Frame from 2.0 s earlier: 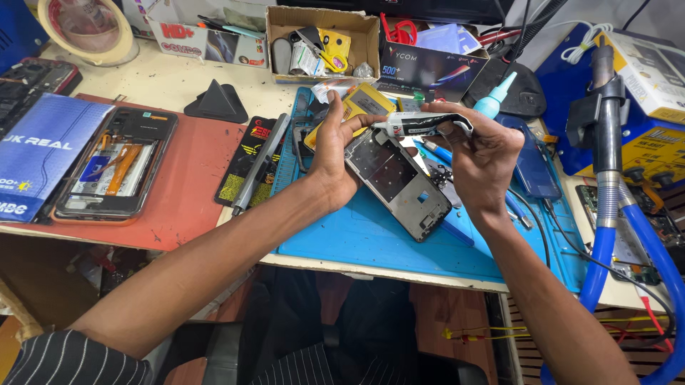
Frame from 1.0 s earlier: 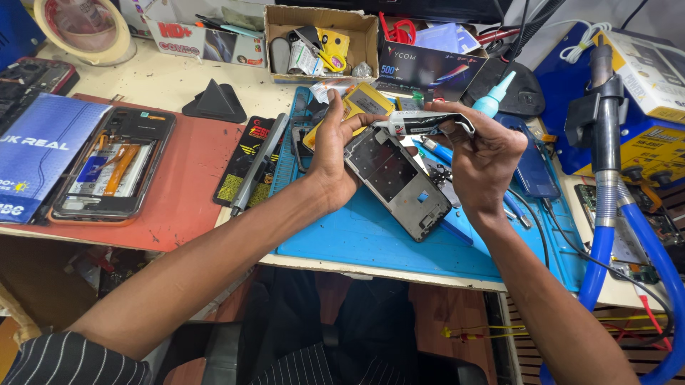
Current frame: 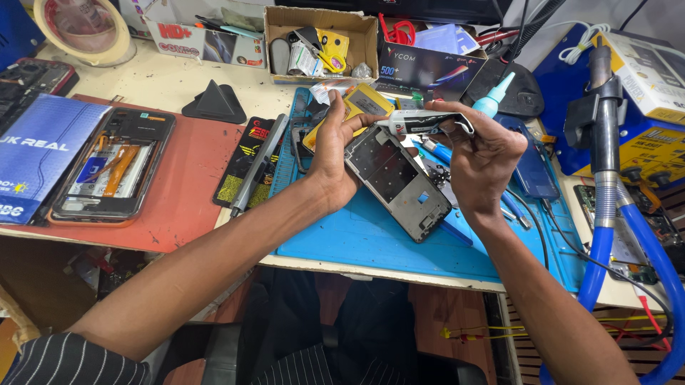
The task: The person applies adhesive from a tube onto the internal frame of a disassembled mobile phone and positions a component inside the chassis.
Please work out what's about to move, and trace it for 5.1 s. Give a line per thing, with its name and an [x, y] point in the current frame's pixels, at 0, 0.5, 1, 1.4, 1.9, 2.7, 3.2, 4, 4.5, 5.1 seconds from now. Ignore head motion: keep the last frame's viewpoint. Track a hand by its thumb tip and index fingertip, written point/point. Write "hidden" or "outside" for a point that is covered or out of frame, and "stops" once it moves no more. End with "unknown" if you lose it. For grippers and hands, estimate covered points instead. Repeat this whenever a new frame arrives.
black and white glue tube: [427, 123] [427, 123] [427, 122] [428, 122] [430, 122] [431, 122] [433, 121] [433, 120] [435, 120] [442, 115]
right hand: [450, 122]/[437, 100] [451, 124]/[438, 100] [452, 126]/[437, 99] [453, 124]/[438, 99] [449, 119]/[440, 98] [456, 124]/[442, 99] [452, 115]/[444, 98] [451, 116]/[444, 97] [459, 121]/[446, 97] [460, 105]/[453, 92]

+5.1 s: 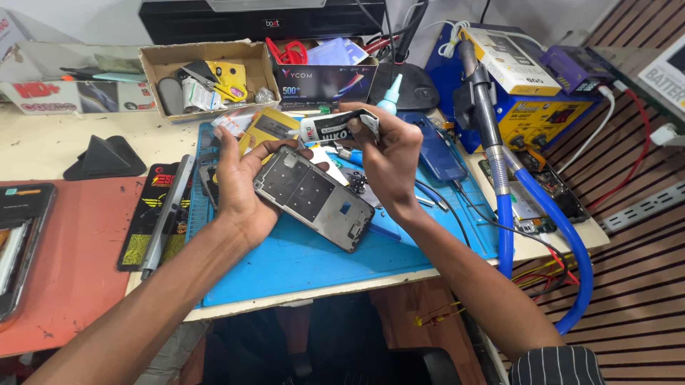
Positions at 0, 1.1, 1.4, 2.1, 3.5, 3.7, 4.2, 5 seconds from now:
gray metal phone frame: [314, 199] [334, 163] [333, 175] [307, 163] [306, 155] stops
black and white glue tube: [336, 128] [368, 102] [359, 103] [325, 141] [315, 163] stops
left hand: [212, 129]/[292, 141] [240, 127]/[299, 134] [254, 124]/[314, 146] [216, 124]/[300, 113] [206, 121]/[296, 107] stops
right hand: [349, 116]/[340, 106] [383, 100]/[371, 88] [376, 100]/[363, 90] [341, 130]/[325, 122] [336, 161]/[315, 143] stops

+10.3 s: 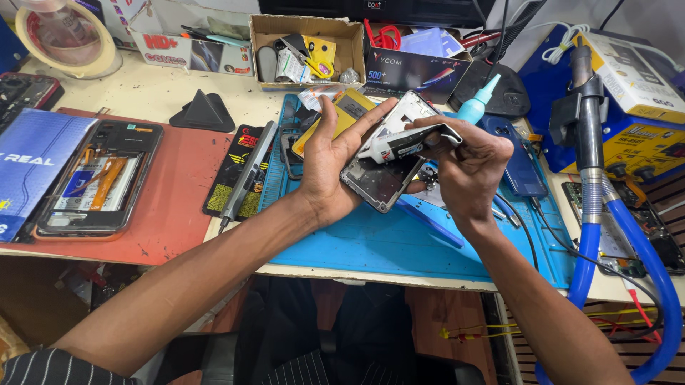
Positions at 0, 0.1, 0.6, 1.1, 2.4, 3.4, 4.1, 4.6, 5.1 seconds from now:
black and white glue tube: [411, 143] [407, 145] [409, 143] [416, 137] [416, 136] [421, 132] [425, 130] stops
right hand: [436, 143]/[419, 123] [435, 145]/[417, 125] [437, 146]/[419, 122] [443, 141]/[425, 114] [444, 140]/[427, 113] [442, 128]/[429, 113] [446, 122]/[435, 109] stops

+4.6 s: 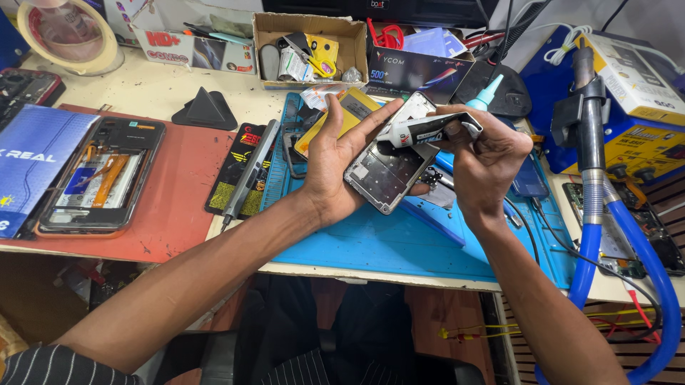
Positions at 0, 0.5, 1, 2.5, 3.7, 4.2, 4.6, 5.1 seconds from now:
gray metal phone frame: [397, 152] [399, 153] [399, 153] [399, 153] [398, 153] [403, 153] [376, 171] [378, 177]
black and white glue tube: [430, 129] [432, 128] [436, 126] [438, 125] [445, 120] [476, 99] [432, 126] [428, 134]
left hand: [321, 96]/[404, 102] [322, 94]/[405, 102] [322, 94]/[405, 102] [322, 95]/[405, 103] [321, 95]/[406, 102] [329, 93]/[413, 103] [338, 95]/[417, 119] [375, 117]/[425, 132]
right hand: [450, 121]/[439, 108] [452, 119]/[441, 106] [454, 118]/[445, 105] [456, 116]/[446, 104] [461, 108]/[455, 100] [494, 94]/[479, 82] [449, 117]/[433, 107] [441, 126]/[433, 113]

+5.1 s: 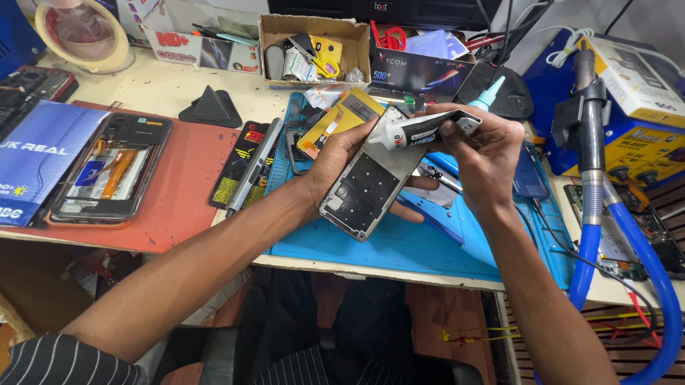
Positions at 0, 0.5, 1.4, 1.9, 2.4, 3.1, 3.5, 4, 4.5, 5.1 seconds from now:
black and white glue tube: [425, 129] [423, 133] [425, 135] [424, 136] [426, 134] [426, 134] [430, 132] [433, 130] [437, 128] [441, 126]
right hand: [438, 121]/[430, 108] [438, 126]/[430, 109] [441, 128]/[434, 110] [447, 135]/[434, 111] [455, 135]/[436, 109] [454, 131]/[438, 112] [457, 130]/[441, 109] [458, 128]/[445, 107] [459, 125]/[450, 105] [455, 117]/[453, 103]

